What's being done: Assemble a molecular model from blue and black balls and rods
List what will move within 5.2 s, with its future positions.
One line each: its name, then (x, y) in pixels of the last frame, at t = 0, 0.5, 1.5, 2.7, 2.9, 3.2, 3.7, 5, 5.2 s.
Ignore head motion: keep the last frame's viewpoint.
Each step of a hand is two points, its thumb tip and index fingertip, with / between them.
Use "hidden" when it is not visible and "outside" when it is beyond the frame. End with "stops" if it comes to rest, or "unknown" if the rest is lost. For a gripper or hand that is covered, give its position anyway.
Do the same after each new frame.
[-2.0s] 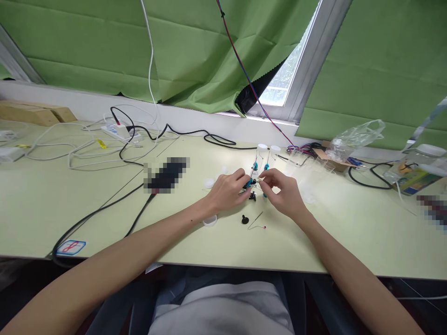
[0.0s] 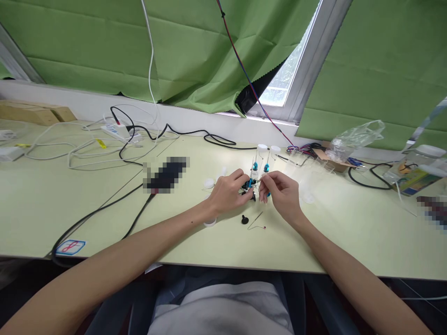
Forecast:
right hand: (265, 176)/(262, 183) (267, 174)/(268, 176) (267, 178)/(261, 177) (267, 174)/(258, 179) (267, 174)/(258, 178) (266, 176)/(257, 176) (264, 178)/(256, 175) (263, 176)/(260, 178) (262, 178)/(257, 179)

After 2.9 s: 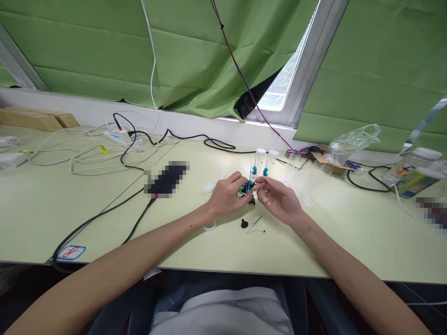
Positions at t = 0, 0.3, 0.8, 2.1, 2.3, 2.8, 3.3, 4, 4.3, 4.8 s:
right hand: (266, 178)/(257, 182) (265, 180)/(257, 180) (263, 182)/(255, 179) (262, 180)/(259, 182) (261, 181)/(256, 183) (262, 183)/(258, 182) (261, 186)/(257, 183) (258, 184)/(257, 194) (263, 178)/(258, 187) (259, 180)/(258, 183)

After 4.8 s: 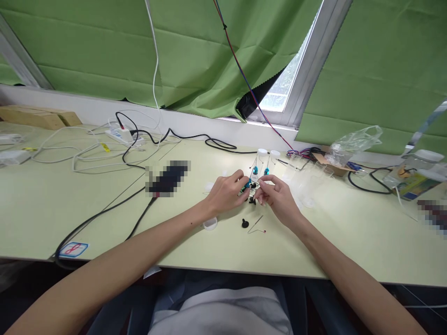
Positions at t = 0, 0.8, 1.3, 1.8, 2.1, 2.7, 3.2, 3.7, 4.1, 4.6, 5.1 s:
blue model piece with thin rod: (249, 184) (250, 179) (252, 175) (251, 176) (250, 178) (251, 177) (252, 176) (253, 175) stops
left hand: (249, 187)/(246, 186) (249, 184)/(247, 181) (250, 178)/(250, 176) (249, 170)/(245, 178) (250, 169)/(248, 177) (250, 168)/(250, 177) (249, 168)/(253, 175) (249, 168)/(252, 175) (250, 170)/(253, 174) (248, 171)/(255, 173) (250, 174)/(255, 172)

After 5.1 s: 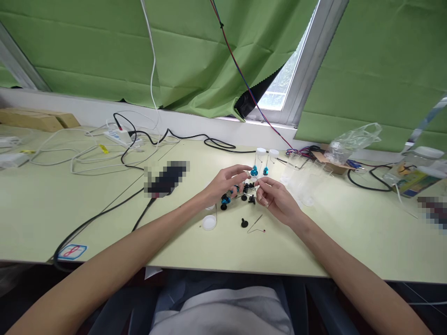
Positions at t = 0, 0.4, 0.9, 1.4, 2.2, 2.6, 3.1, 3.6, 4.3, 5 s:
blue model piece with thin rod: (254, 173) (263, 168) (265, 166) (261, 169) (247, 177) (249, 176) (249, 177) (253, 174) (267, 165) (256, 177)
left hand: (249, 174)/(254, 171) (248, 173)/(242, 180) (248, 173)/(243, 179) (248, 174)/(247, 176) (249, 175)/(249, 177) (249, 173)/(250, 168) (255, 181)/(261, 167) (255, 178)/(254, 181) (248, 173)/(248, 175) (248, 175)/(251, 174)

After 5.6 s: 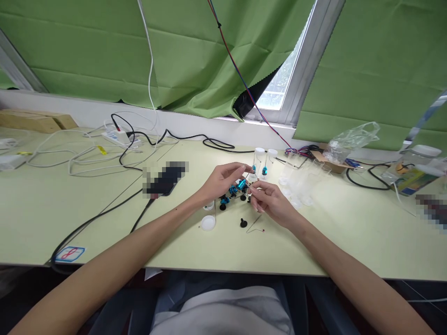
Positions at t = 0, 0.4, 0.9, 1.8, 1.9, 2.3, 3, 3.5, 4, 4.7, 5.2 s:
blue model piece with thin rod: (242, 184) (241, 185) (231, 180) (260, 168) (260, 168) (259, 168) (250, 175) (248, 180) (234, 190) (250, 181) (251, 180)
left hand: (246, 169)/(253, 171) (250, 174)/(254, 174) (251, 175)/(257, 171) (248, 175)/(248, 175) (248, 175)/(246, 177) (246, 177)/(246, 178) (247, 177)/(249, 176) (250, 175)/(254, 175) (249, 177)/(254, 173) (254, 186)/(255, 170) (254, 187)/(249, 174)
right hand: (252, 188)/(249, 194) (251, 188)/(249, 194) (253, 185)/(251, 191) (260, 179)/(257, 184) (260, 178)/(258, 183) (259, 179)/(256, 185) (255, 183)/(253, 189) (255, 184)/(252, 190) (257, 181)/(253, 189) (269, 172)/(260, 185) (268, 171)/(262, 183)

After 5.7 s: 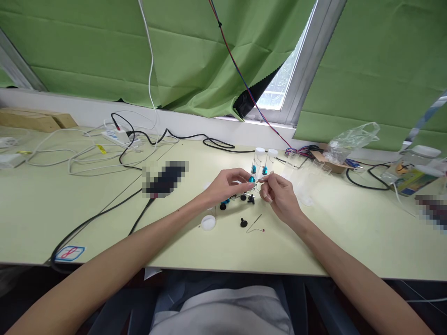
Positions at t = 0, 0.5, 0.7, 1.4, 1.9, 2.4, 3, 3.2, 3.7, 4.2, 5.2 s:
blue model piece with thin rod: (251, 181) (253, 184) (253, 185) (251, 185) (249, 191) (246, 186) (239, 187) (240, 186) (241, 195) (240, 196) (235, 190)
left hand: (255, 187)/(254, 183) (256, 189)/(254, 184) (257, 190)/(254, 185) (254, 190)/(250, 185) (253, 185)/(246, 184) (254, 192)/(243, 182) (245, 189)/(236, 180) (244, 192)/(239, 181) (244, 201)/(246, 191) (242, 201)/(247, 195) (240, 193)/(241, 194)
right hand: (270, 172)/(262, 182) (269, 172)/(263, 184) (268, 173)/(262, 185) (263, 174)/(258, 186) (259, 177)/(255, 187) (257, 179)/(252, 187) (263, 175)/(258, 181) (259, 179)/(256, 185) (254, 190)/(251, 190) (255, 191)/(250, 189) (253, 192)/(251, 194)

